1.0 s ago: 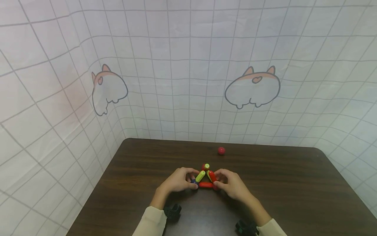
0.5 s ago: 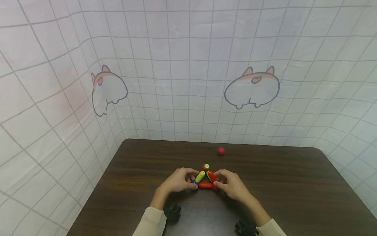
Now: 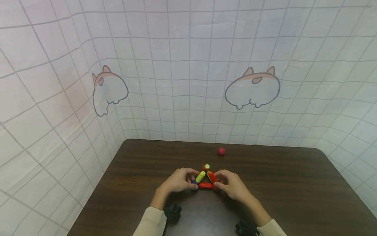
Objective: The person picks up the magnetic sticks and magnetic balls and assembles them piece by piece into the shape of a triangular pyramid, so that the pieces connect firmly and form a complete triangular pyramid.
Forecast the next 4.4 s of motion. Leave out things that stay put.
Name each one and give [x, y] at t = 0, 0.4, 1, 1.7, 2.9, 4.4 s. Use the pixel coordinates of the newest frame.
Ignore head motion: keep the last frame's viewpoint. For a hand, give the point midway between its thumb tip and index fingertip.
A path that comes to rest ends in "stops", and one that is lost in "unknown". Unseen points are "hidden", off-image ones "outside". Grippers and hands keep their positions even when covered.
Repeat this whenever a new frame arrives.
right hand: [212, 178] [215, 177] [232, 164] [226, 152] [219, 150] [221, 155]

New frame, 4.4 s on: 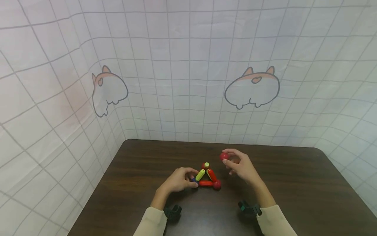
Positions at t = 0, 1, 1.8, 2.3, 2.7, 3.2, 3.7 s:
red magnetic ball: [224, 157] [209, 163] [207, 165] [206, 166] [207, 166] stops
right hand: [221, 155] [207, 162] [206, 163] [204, 165] [206, 165] [214, 166] [217, 174]

